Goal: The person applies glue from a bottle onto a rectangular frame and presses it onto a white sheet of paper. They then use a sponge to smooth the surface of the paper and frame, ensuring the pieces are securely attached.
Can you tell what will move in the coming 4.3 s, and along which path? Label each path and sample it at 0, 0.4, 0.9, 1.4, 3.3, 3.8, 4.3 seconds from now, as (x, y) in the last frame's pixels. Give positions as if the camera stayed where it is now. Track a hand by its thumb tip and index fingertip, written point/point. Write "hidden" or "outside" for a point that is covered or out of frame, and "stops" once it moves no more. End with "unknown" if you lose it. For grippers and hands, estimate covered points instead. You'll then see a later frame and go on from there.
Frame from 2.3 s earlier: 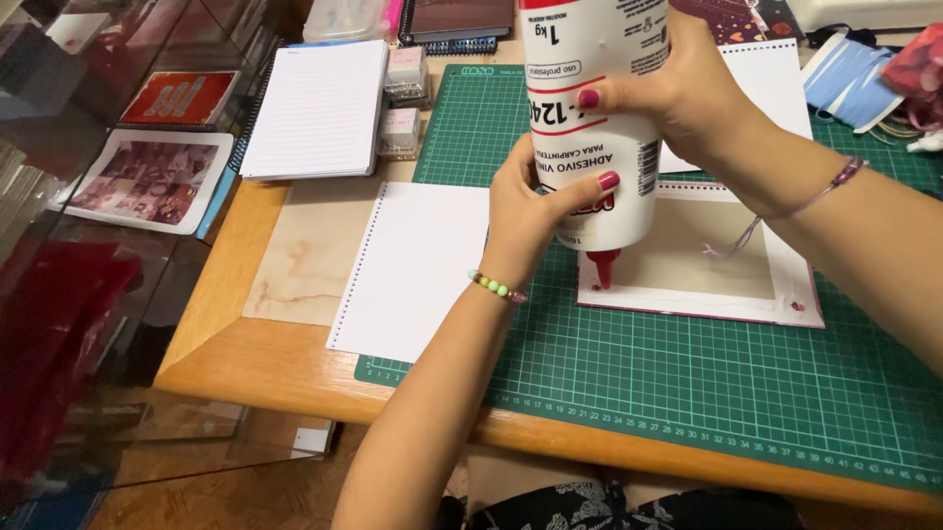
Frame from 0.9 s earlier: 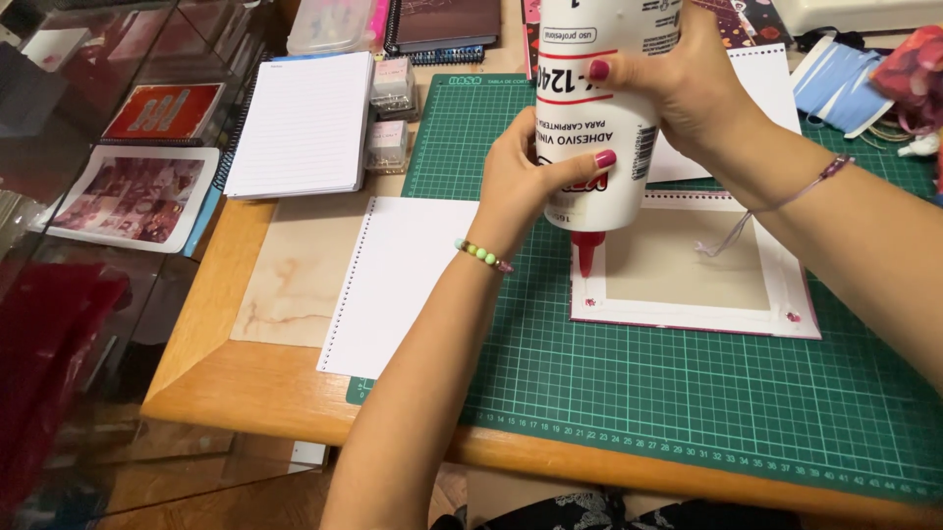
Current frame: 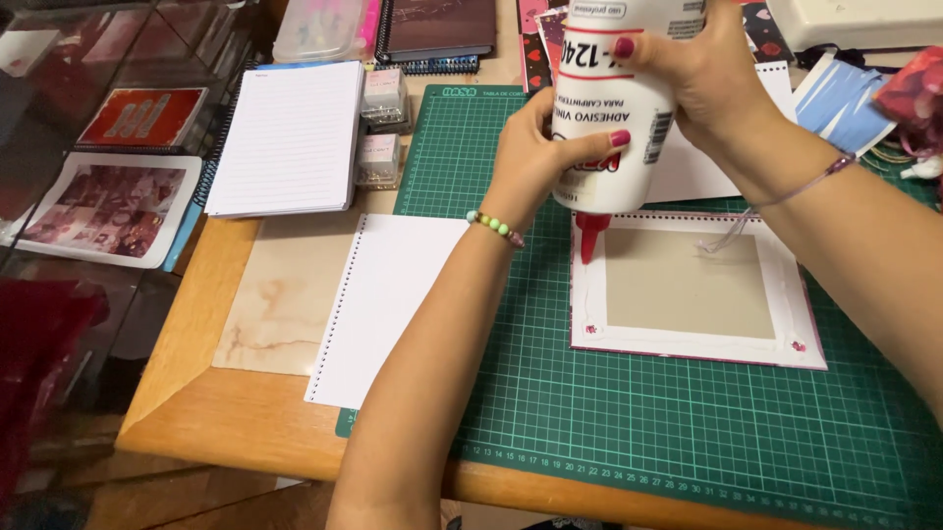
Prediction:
white glue bottle with red nozzle: (619, 77) (623, 64) (627, 56) (627, 63) (649, 82) (604, 64) (491, 62)
left hand: (621, 144)/(598, 110) (626, 127)/(605, 93) (629, 116)/(602, 82) (629, 124)/(598, 93) (650, 145)/(625, 102) (609, 156)/(579, 75) (504, 176)/(481, 147)
right hand: (612, 45)/outside (620, 26)/outside (630, 16)/outside (634, 24)/outside unknown

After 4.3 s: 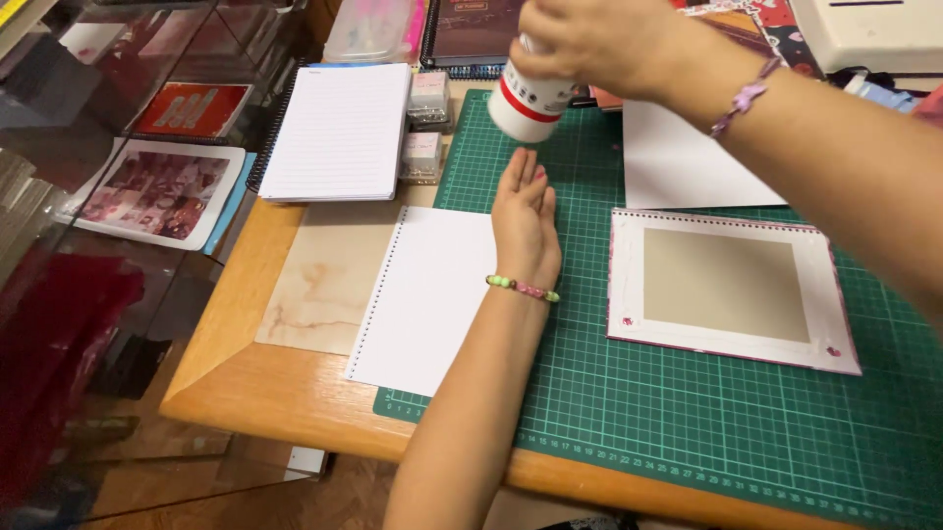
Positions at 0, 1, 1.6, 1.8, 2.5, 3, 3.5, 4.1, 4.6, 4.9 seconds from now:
white glue bottle with red nozzle: (542, 66) (548, 34) stops
rectangular cover board with white frame and gray center: (722, 284) (722, 284) (722, 284) (722, 284) (722, 284) (722, 284) (722, 284) (722, 280) (759, 256) (814, 170)
left hand: (546, 177)/(523, 148) (569, 180)/(544, 143) (657, 219)/(631, 178) (650, 218)/(626, 182) (641, 209)/(616, 179) (635, 204)/(613, 177) (628, 201)/(609, 177) (626, 201)/(610, 179) (670, 234)/(628, 179) (634, 191)/(658, 179)
right hand: (551, 49)/(522, 53) (616, 165)/(585, 161) (859, 248)/(852, 204) (866, 237)/(873, 192) (902, 233)/(887, 204) (915, 234)/(900, 203) (922, 233)/(908, 218) (846, 278)/(841, 221) (889, 260)/(896, 188) (926, 238)/outside

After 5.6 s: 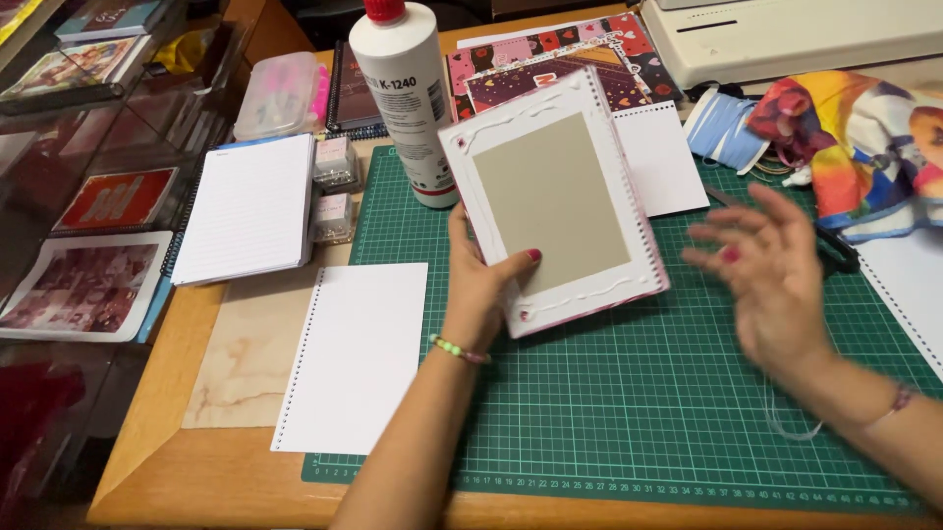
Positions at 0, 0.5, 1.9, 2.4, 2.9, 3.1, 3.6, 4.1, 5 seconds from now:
rectangular cover board with white frame and gray center: (553, 203) (571, 241) (575, 243) (569, 239) (568, 237) (567, 236) (562, 229) (570, 236) (571, 237)
left hand: (537, 257)/(482, 200) (540, 280)/(501, 205) (540, 280)/(504, 204) (537, 278)/(499, 202) stops
right hand: (725, 250)/(744, 189) (710, 196)/(682, 136) (705, 213)/(675, 152) (693, 258)/(662, 203) (688, 316)/(656, 263) (685, 343)/(651, 287) (687, 400)/(647, 337) (759, 230)/(695, 171) (694, 232)/(647, 186)

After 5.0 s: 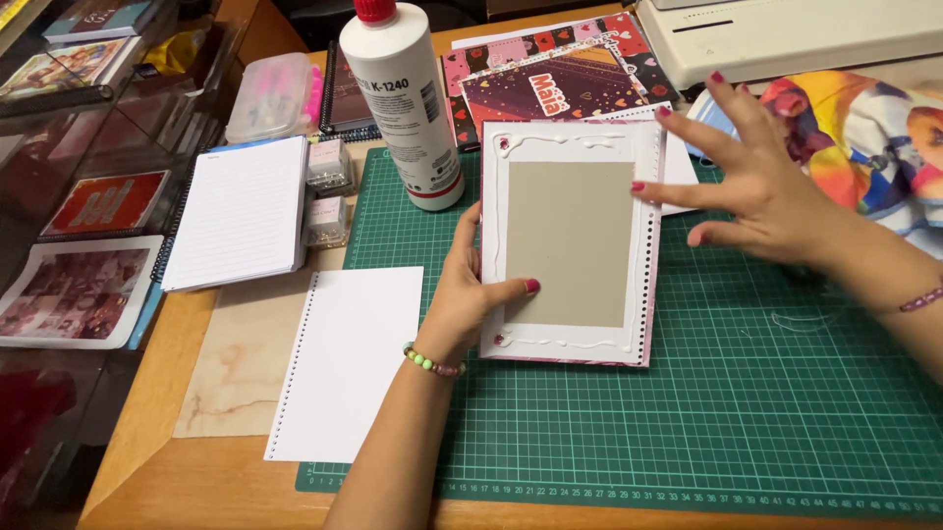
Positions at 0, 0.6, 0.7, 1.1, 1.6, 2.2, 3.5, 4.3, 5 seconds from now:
rectangular cover board with white frame and gray center: (569, 244) (566, 237) (563, 233) (562, 227) (559, 229) (556, 223) (561, 235) (565, 240) (569, 228)
right hand: (693, 239)/(645, 193) (688, 379)/(636, 314) (690, 394)/(637, 323) (674, 410)/(633, 330) (690, 400)/(645, 324) (694, 390)/(647, 311) (671, 263)/(642, 186) (672, 211)/(641, 137) (660, 186)/(636, 122)

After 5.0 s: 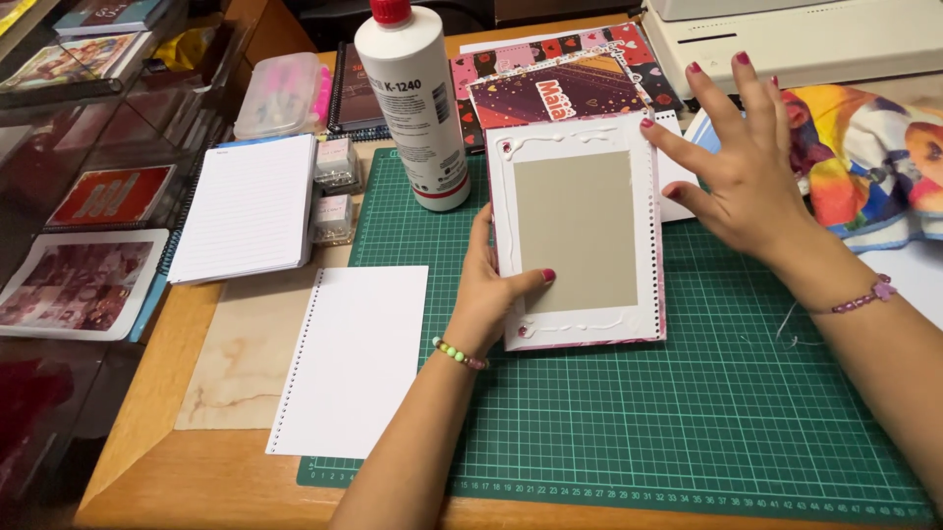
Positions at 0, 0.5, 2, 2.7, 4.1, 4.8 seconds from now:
rectangular cover board with white frame and gray center: (576, 231) (587, 230) (586, 230) (586, 226) (585, 236) (620, 268)
left hand: (551, 274)/(507, 201) (568, 274)/(513, 207) (566, 278)/(518, 210) (565, 273)/(510, 206) (560, 277)/(515, 202) (578, 302)/(552, 207)
right hand: (667, 192)/(644, 130) (593, 198)/(600, 110) (532, 223)/(517, 143) (644, 197)/(622, 125) (624, 306)/(583, 234) (670, 220)/(623, 85)

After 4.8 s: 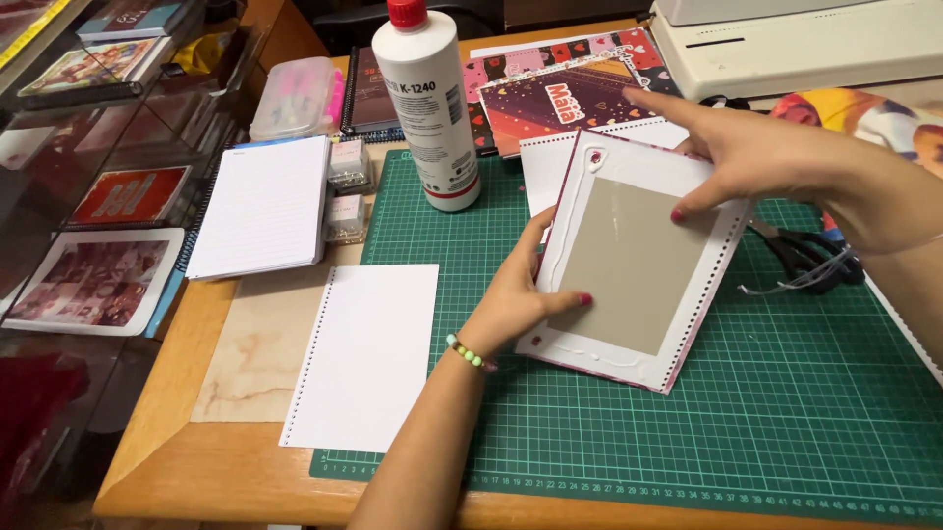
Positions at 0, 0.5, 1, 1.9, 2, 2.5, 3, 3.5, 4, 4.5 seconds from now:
rectangular cover board with white frame and gray center: (631, 265) (620, 207) (611, 228) (607, 241) stops
left hand: (589, 298)/(563, 205) (553, 242)/(512, 200) (561, 259)/(508, 196) (555, 265)/(503, 199) stops
right hand: (680, 217)/(635, 85) (688, 213)/(721, 125) (669, 238)/(705, 160) (674, 246)/(704, 167) (673, 248)/(703, 168) (736, 227)/(752, 142) (719, 241)/(707, 169) (706, 245)/(697, 173) (722, 236)/(712, 159) (716, 240)/(709, 168)

